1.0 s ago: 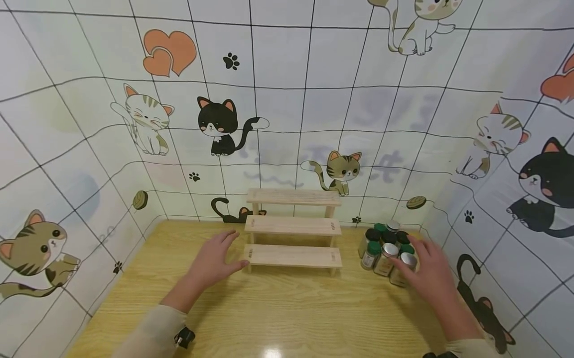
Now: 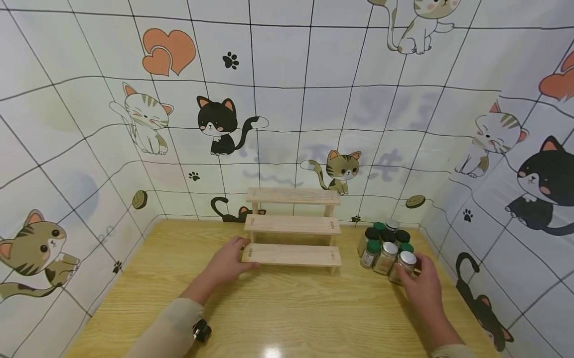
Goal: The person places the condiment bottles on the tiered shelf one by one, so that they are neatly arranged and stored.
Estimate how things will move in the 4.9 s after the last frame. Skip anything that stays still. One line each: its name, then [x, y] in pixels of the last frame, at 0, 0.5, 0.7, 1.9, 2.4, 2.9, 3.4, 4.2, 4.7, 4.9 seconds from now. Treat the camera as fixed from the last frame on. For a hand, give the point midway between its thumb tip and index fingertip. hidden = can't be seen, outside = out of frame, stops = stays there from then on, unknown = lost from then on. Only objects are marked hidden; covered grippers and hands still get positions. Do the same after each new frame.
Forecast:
silver-lidded glass spice jar: [402, 267] [403, 268] [405, 267] [370, 233] [340, 208] [306, 189] [281, 178] [263, 182] stops
right hand: [409, 260] [410, 261] [412, 260] [374, 222] [344, 201] [309, 179] [282, 168] [262, 170] stops

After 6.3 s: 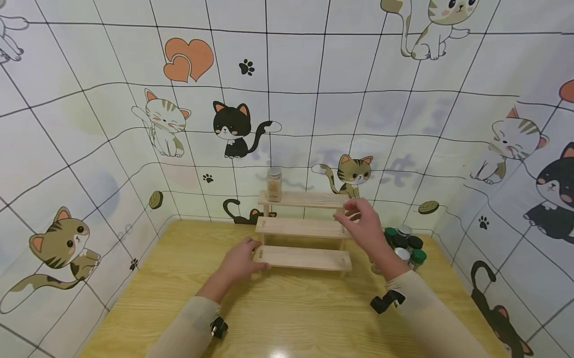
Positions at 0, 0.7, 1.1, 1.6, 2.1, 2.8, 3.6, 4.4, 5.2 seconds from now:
small green-capped spice bottle: [380, 257] [380, 257] [380, 257] [382, 260] [382, 256] [370, 232] [341, 203] [310, 186] [307, 188]
right hand: [343, 211] [385, 237] [386, 247] [386, 252] [385, 247] [372, 222] [343, 193] [313, 176] [309, 177]

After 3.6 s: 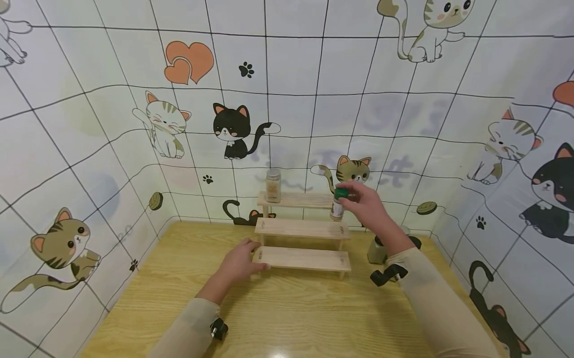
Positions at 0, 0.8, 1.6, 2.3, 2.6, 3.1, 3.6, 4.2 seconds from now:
small green-capped spice bottle: [339, 203] [309, 187] stops
right hand: [341, 193] [312, 177] [308, 178] [319, 181] [335, 193] [366, 210] [394, 231] [400, 254]

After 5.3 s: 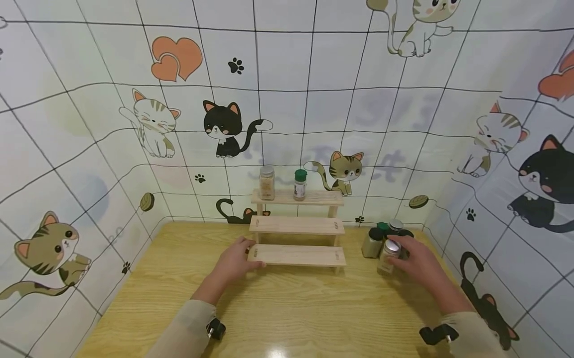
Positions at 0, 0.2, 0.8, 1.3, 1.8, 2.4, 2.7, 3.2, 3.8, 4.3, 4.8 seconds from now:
silver-lidded glass spice jar: [388, 256] [389, 249] [380, 230] [362, 207] [349, 193] [330, 184] stops
right hand: [391, 248] [391, 240] [382, 219] [364, 198] [352, 184] [334, 175] [332, 174] [332, 174] [338, 180] [357, 199] [379, 211]

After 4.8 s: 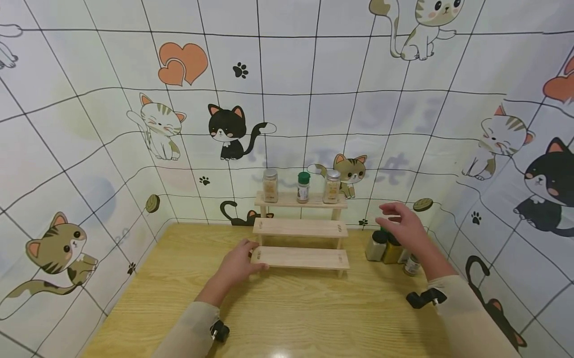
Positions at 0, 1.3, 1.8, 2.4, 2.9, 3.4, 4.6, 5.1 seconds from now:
small green-capped spice bottle: [413, 265] [413, 265] [414, 258] [394, 244] [363, 228] [333, 216] [278, 211] [272, 214]
right hand: [383, 213] [420, 249] [419, 252] [400, 239] [368, 222] [337, 209] [281, 204] [274, 207]

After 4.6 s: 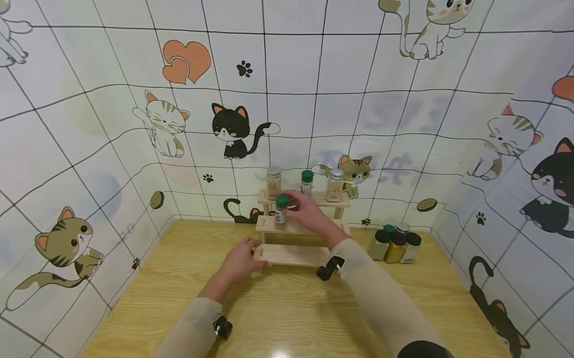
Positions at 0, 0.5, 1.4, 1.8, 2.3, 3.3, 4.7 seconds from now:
right hand: [283, 202] [277, 205] [298, 209] [328, 220] [372, 229] [419, 237] [422, 241]

